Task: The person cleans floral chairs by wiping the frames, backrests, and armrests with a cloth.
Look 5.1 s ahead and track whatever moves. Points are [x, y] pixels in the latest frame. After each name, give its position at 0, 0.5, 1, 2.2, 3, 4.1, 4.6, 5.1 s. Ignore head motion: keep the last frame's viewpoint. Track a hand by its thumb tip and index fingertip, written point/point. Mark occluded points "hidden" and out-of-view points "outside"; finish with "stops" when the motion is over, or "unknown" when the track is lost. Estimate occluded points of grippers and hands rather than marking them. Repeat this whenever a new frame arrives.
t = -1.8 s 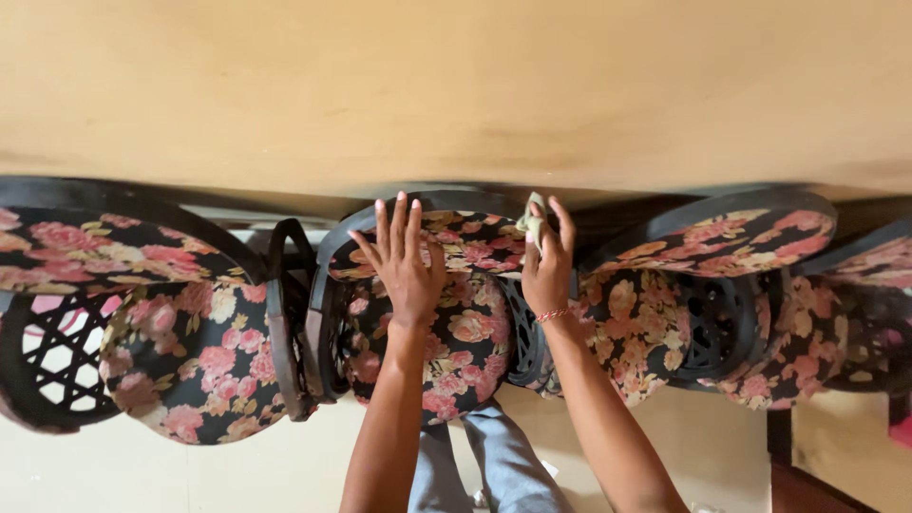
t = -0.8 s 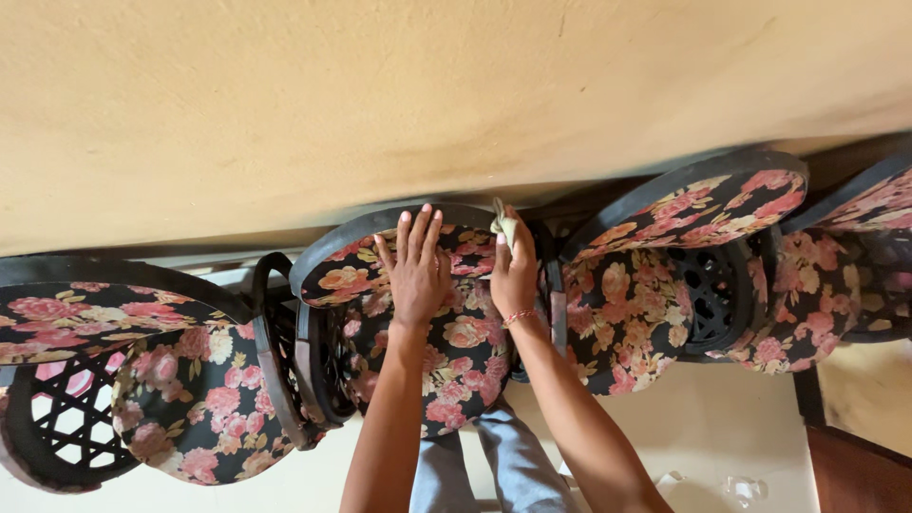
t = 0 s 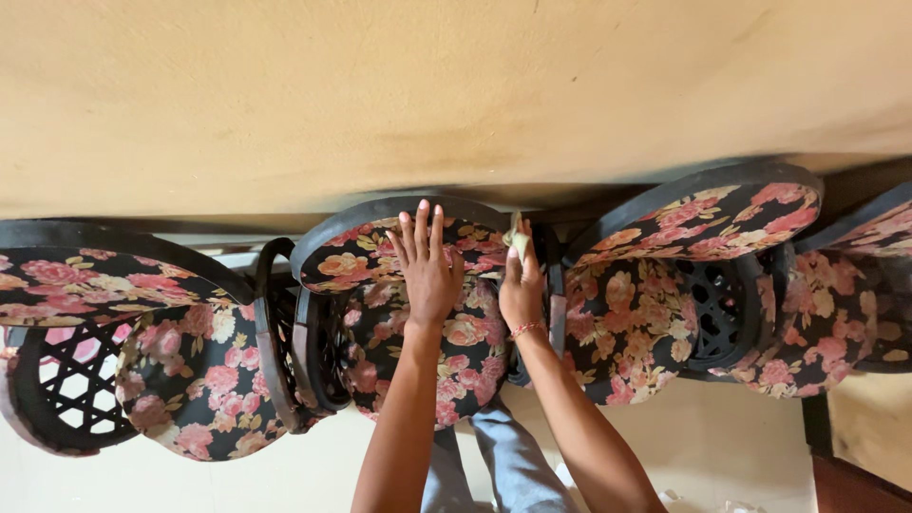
pale green cleaning cloth: [517, 238] [476, 226] [485, 234] [460, 246] [450, 243] [458, 228] [464, 241] [462, 232]
left hand: [452, 247]/[436, 209] [455, 245]/[431, 211] [469, 277]/[444, 240] [450, 265]/[421, 237] stops
right hand: [513, 246]/[522, 222] [478, 239]/[476, 208] [483, 243]/[483, 213] [460, 264]/[455, 233] [450, 257]/[445, 226] [459, 237]/[453, 208] [465, 255]/[470, 223] [460, 241]/[461, 213]

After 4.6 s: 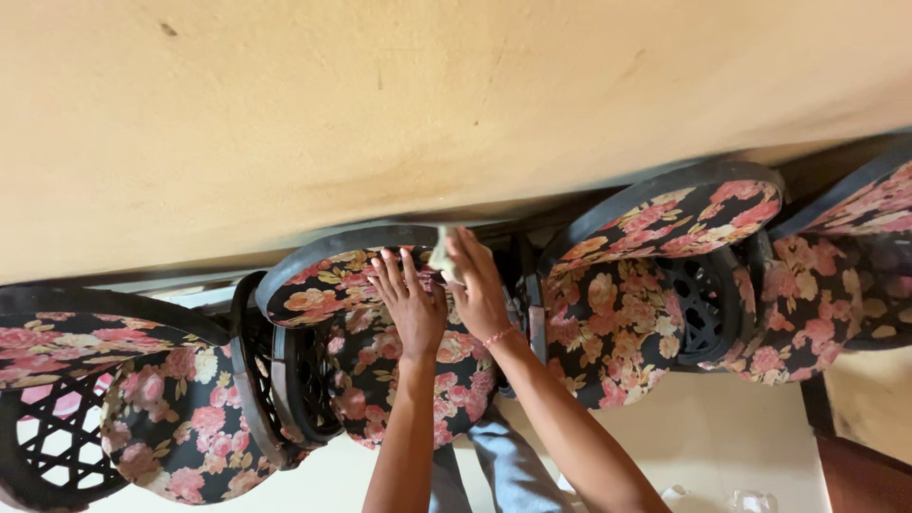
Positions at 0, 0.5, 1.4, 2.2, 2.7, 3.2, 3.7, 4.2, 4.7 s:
pale green cleaning cloth: [443, 255] [440, 246] [420, 242] [456, 257] [467, 261] [466, 265] [442, 259] [427, 251] [458, 248]
right hand: [446, 269]/[448, 236] [439, 255]/[438, 227] [424, 251]/[421, 221] [458, 273]/[467, 241] [461, 275]/[471, 249] [460, 280]/[478, 249] [442, 272]/[443, 238] [427, 265]/[427, 230] [459, 261]/[462, 230]

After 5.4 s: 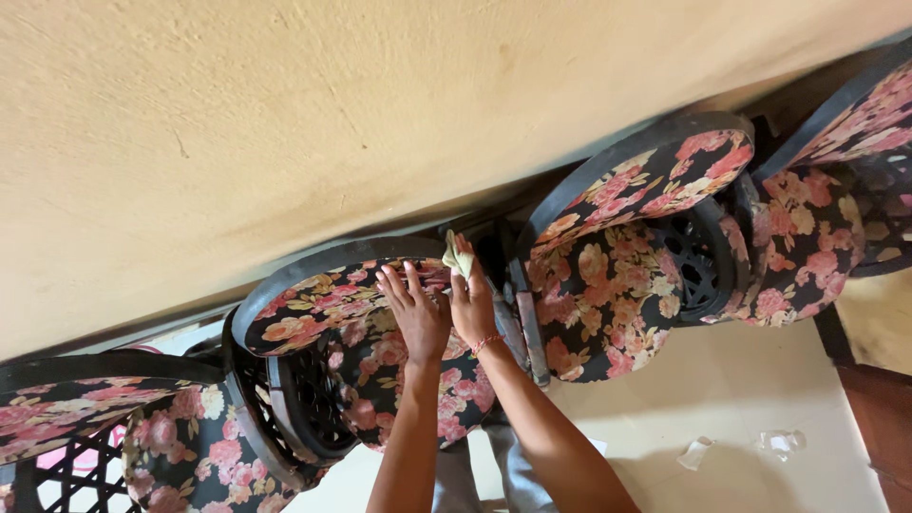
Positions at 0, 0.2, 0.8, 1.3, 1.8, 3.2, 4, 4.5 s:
pale green cleaning cloth: [457, 255] [443, 248] [449, 256] [433, 267] [405, 255] [467, 259] [451, 249] [473, 258]
left hand: [436, 288]/[405, 266] [436, 290]/[406, 263] [431, 284]/[403, 263] [436, 286]/[403, 264] [450, 288]/[410, 267] [433, 278]/[432, 246] stops
right hand: [455, 270]/[460, 238] [442, 258]/[443, 229] [449, 271]/[451, 237] [433, 278]/[432, 244] [411, 262]/[398, 236] [460, 269]/[467, 239] [447, 259]/[448, 230] [469, 265]/[471, 242]

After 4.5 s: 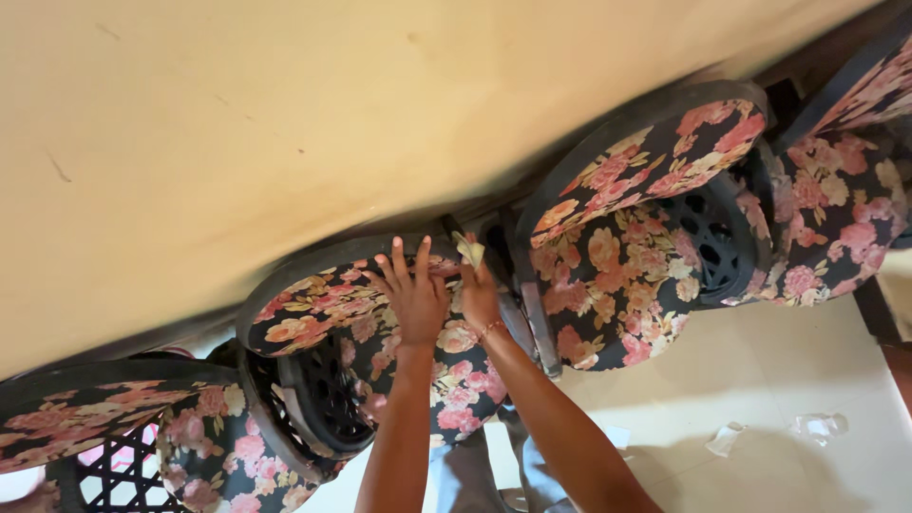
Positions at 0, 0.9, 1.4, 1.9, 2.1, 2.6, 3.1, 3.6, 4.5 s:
pale green cleaning cloth: [469, 251] [452, 252] [466, 247] [476, 267] [474, 273] [459, 264] [469, 276] [464, 278] [457, 259]
right hand: [465, 259]/[466, 235] [450, 270]/[457, 235] [461, 253]/[457, 237] [467, 275]/[464, 272] [469, 283]/[461, 281] [450, 280]/[465, 251] [462, 281]/[472, 266] [459, 273]/[453, 277] [450, 275]/[461, 245]

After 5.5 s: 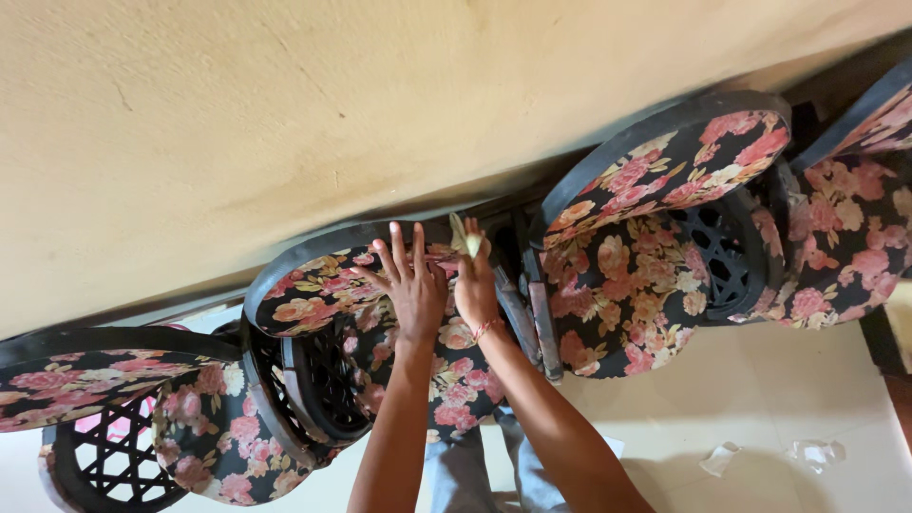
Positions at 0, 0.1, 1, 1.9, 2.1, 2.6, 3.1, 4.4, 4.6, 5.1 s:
pale green cleaning cloth: [466, 239] [461, 243] [469, 256] [439, 232] [424, 245] [423, 223] [474, 228] [463, 228] [430, 231] [454, 231]
left hand: [432, 265]/[417, 228] [431, 263]/[417, 228] [425, 265]/[411, 233] [429, 256]/[406, 229] [423, 256]/[405, 227] [418, 255]/[401, 225] [416, 254]/[377, 225] [404, 259]/[386, 224] [406, 259]/[383, 225] [414, 259]/[389, 226]
right hand: [464, 253]/[473, 221] [460, 263]/[471, 227] [465, 273]/[471, 239] [437, 246]/[440, 211] [422, 258]/[422, 224] [423, 239]/[422, 205] [472, 239]/[476, 208] [462, 237]/[465, 208] [432, 242]/[429, 212] [457, 241]/[455, 208]

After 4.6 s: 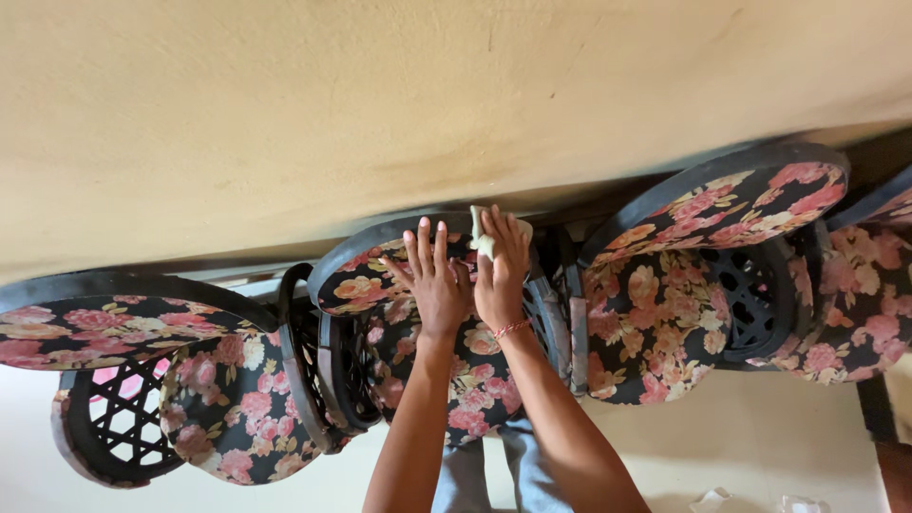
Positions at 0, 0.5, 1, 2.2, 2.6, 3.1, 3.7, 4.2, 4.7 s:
pale green cleaning cloth: [483, 235] [505, 237] [550, 247] [525, 293] [516, 291] [525, 285] [546, 272] [518, 233] [385, 233]
left hand: [454, 260]/[439, 226] [463, 261]/[445, 227] [505, 271]/[527, 235] [494, 301]/[510, 264] [497, 300]/[509, 263] [504, 304]/[509, 267] [506, 303]/[511, 268] [408, 292]/[362, 279] [381, 295]/[336, 265]
right hand: [484, 246]/[484, 216] [507, 247]/[510, 215] [542, 260]/[539, 245] [522, 288]/[514, 280] [524, 279]/[510, 280] [528, 282]/[513, 276] [536, 275]/[521, 266] [517, 243]/[530, 210] [398, 242]/[369, 222]

